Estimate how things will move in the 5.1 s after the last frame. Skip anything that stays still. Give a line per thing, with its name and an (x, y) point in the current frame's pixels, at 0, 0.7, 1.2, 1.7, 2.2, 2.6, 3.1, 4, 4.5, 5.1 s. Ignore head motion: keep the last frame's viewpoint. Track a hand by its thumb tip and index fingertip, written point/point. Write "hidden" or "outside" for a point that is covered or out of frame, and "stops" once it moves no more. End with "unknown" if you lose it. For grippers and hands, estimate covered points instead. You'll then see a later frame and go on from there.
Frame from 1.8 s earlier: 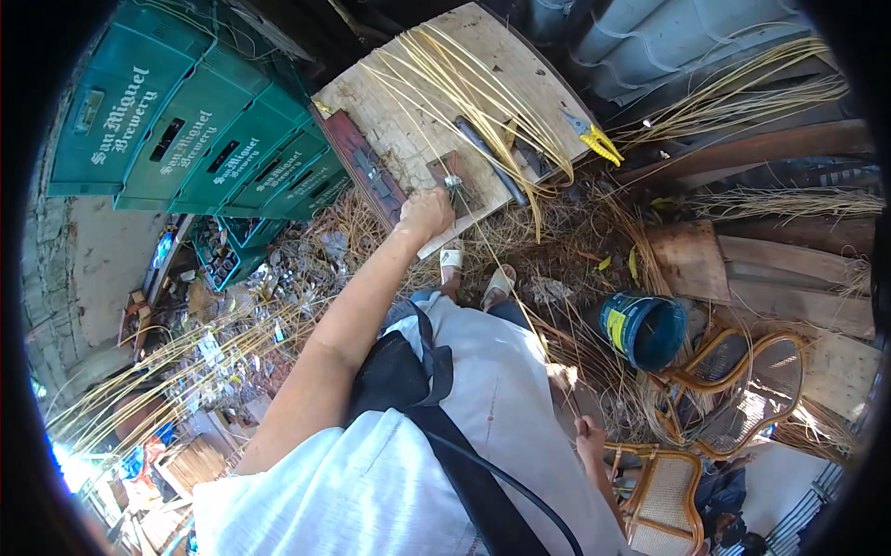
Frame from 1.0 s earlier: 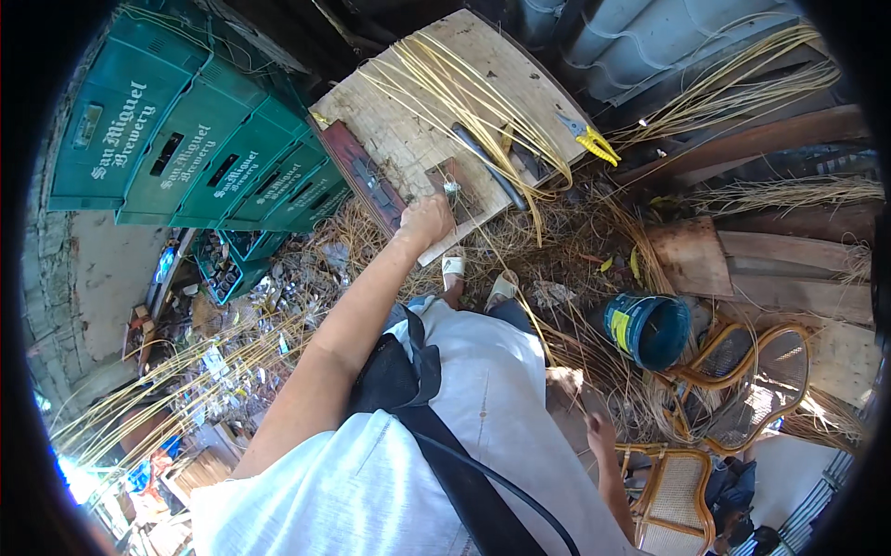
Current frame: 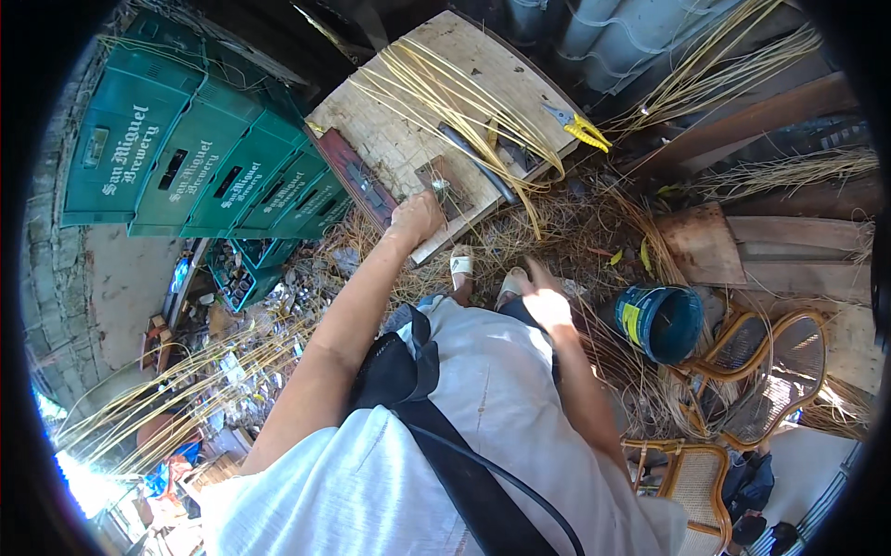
long thin rattan strip: (487, 250) (587, 378) (656, 312) (740, 287) (743, 289) (753, 269) (608, 292) (740, 360) (727, 328) (761, 203)
small metal knife: hidden hidden (556, 273) hidden hidden hidden hidden (628, 197) (549, 221) (583, 233)
left hand: (432, 206)/(425, 206) (431, 210)/(422, 208) (576, 291)/(562, 302) (378, 317)/(378, 321) (381, 310)/(380, 311) (409, 296)/(407, 290) (520, 269)/(527, 254) (624, 243)/(615, 232) (562, 253)/(543, 238) (615, 262)/(613, 255)
right hand: (525, 287)/(534, 279) (618, 423)/(621, 423) (706, 338)/(703, 327) (853, 299)/(854, 296) (855, 290)/(859, 282) (834, 294)/(837, 281) (684, 357)/(677, 341) (759, 406)/(760, 398) (802, 384)/(804, 377) (809, 317)/(806, 315)

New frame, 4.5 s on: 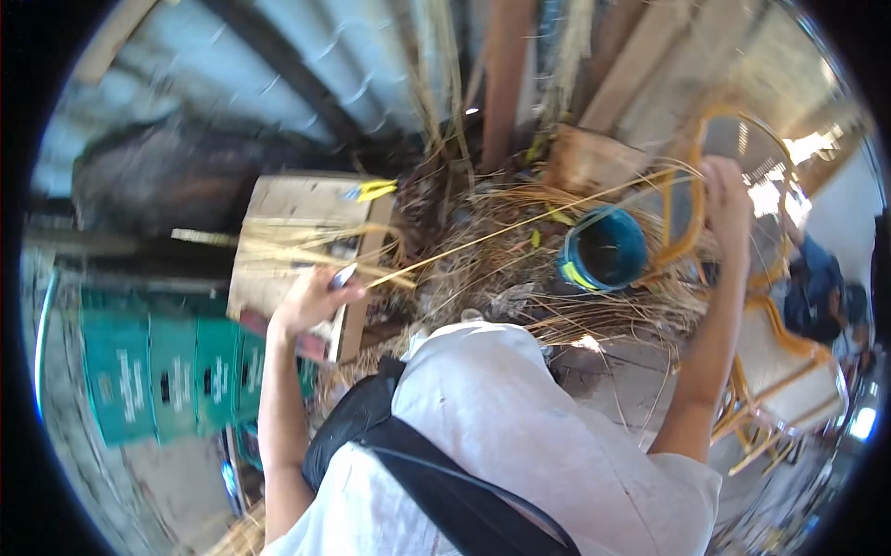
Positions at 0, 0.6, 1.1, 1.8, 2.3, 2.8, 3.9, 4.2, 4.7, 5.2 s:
long thin rattan strip: (529, 222) (454, 113) (272, 123) outside hidden outside hidden hidden hidden hidden
long thin rattan strip: hidden hidden hidden hidden hidden hidden (344, 275) (327, 273) (367, 248) (284, 332)
small metal knife: (338, 281) (324, 278) (255, 269) (385, 327) (264, 36) (412, 168) (320, 286) (299, 295) (272, 318) (285, 347)
left hand: (360, 292)/(350, 292) (354, 276)/(356, 272) (280, 252)/(285, 249) (400, 340)/(395, 333) (297, 4)/outside (436, 172)/(430, 172) (326, 269)/(336, 273) (308, 278)/(312, 280) (275, 299)/(279, 299) (291, 333)/(295, 335)
right hand: (711, 168)/(709, 162) (655, 115)/(655, 117) unknown

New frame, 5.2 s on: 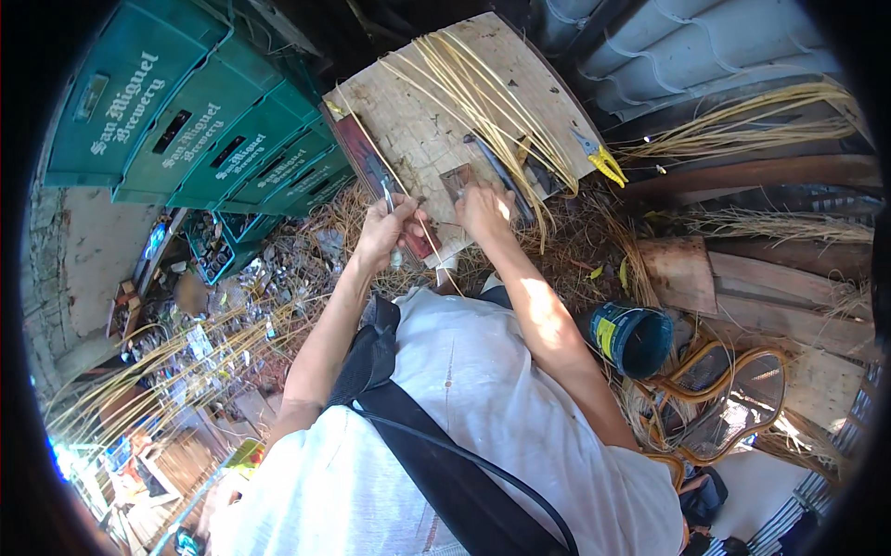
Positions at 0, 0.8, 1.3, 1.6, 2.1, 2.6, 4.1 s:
long thin rattan strip: (404, 192) (450, 175) (434, 142) (444, 161) (451, 170) (504, 285) (501, 278)
small metal knife: (390, 208) (433, 201) (423, 168) (451, 203) hidden hidden hidden
left hand: (412, 202)/(414, 208) (457, 194)/(459, 196) (439, 164)/(430, 169) (450, 209)/(443, 209) (456, 211)/(443, 209) (457, 224)/(447, 215) (456, 222)/(442, 216)
right hand: (462, 204)/(472, 194) (539, 260)/(544, 242) (470, 187)/(476, 191) (473, 225)/(483, 228) (478, 222)/(486, 225) (569, 438)/(572, 430) (567, 406)/(565, 409)

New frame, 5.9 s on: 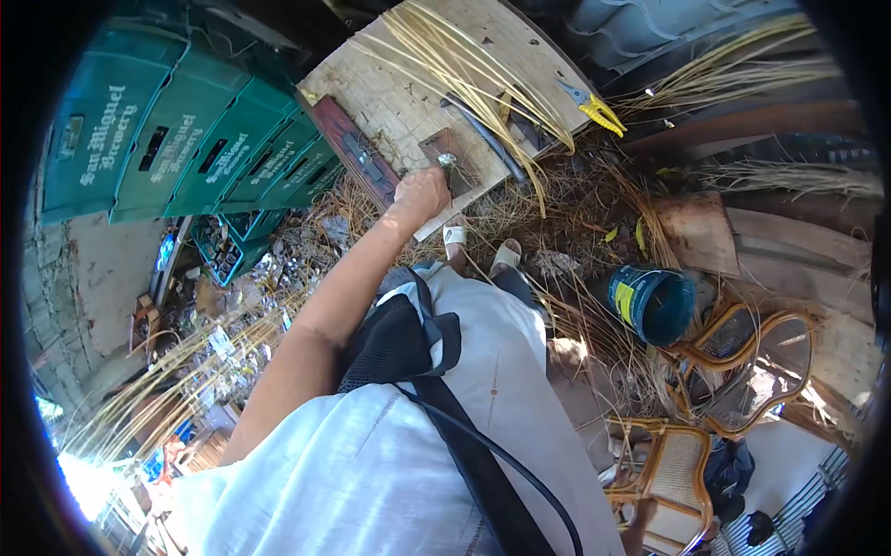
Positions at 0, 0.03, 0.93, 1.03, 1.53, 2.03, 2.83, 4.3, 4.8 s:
long thin rattan strip: hidden hidden (858, 211) (854, 184) (828, 121) (711, 84) (528, 80) (826, 171) (661, 166)
left hand: (442, 185)/(433, 181) (441, 187)/(432, 183) (395, 197)/(395, 199) (430, 205)/(423, 198) (327, 218)/(333, 233) (291, 227)/(280, 254) (268, 274)/(264, 291) (444, 297)/(432, 295) (515, 256)/(515, 243)

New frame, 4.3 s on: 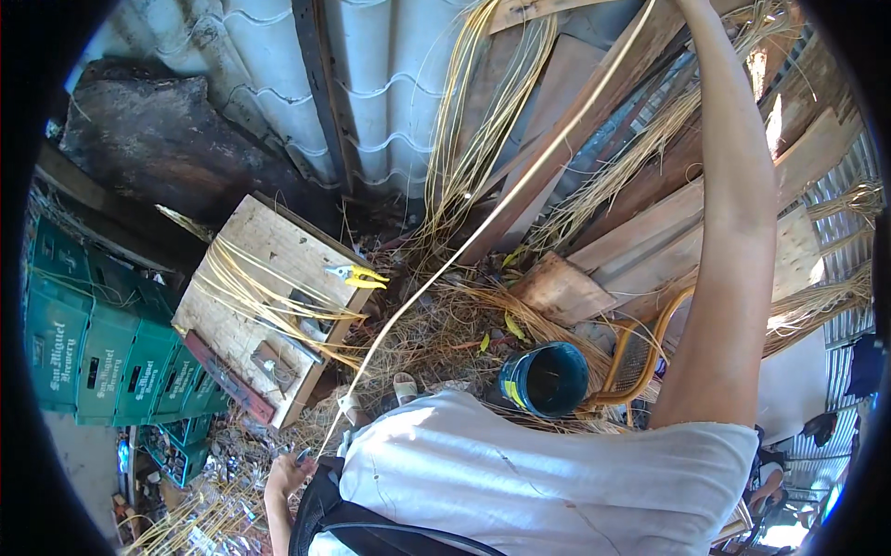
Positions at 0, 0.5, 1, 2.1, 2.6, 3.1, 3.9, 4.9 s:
long thin rattan strip: (480, 229) (414, 303) hidden hidden hidden hidden hidden hidden
long thin rattan strip: hidden hidden hidden (266, 379) (271, 409) (307, 389) (262, 346) (334, 389)
small metal knife: hidden hidden hidden (223, 361) (220, 381) (242, 351) (279, 367) hidden
left hand: (311, 465)/(304, 465) (333, 424)/(333, 413) (307, 348)/(302, 349) (229, 346)/(236, 346) (229, 369)/(235, 368) (253, 340)/(256, 338) (279, 370)/(277, 375) (282, 376)/(279, 376)
right hand: outside (447, 149)/(429, 134) (346, 345)/(344, 336) (283, 358)/(288, 354) (287, 355)/(292, 351) (272, 361)/(280, 362) (300, 380)/(305, 377) (420, 450)/(424, 434)

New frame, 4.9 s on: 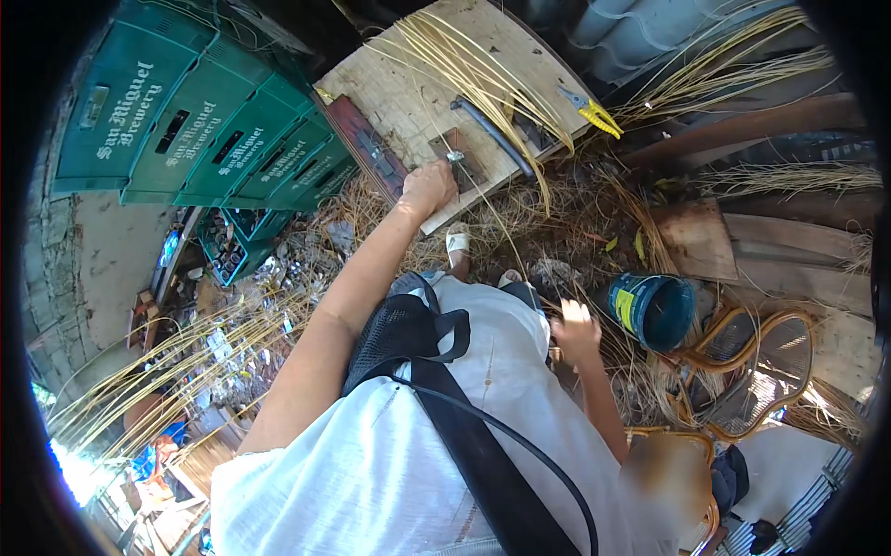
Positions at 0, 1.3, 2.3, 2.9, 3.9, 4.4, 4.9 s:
long thin rattan strip: (494, 215) (442, 146) (457, 166) (479, 201) (484, 207) (493, 229) (458, 214)
right hand: (557, 319)/(566, 303) (476, 194)/(481, 195) (475, 186)/(475, 192) (555, 326)/(562, 316) (508, 222)/(492, 234) (546, 326)/(542, 325) (503, 200)/(479, 203)

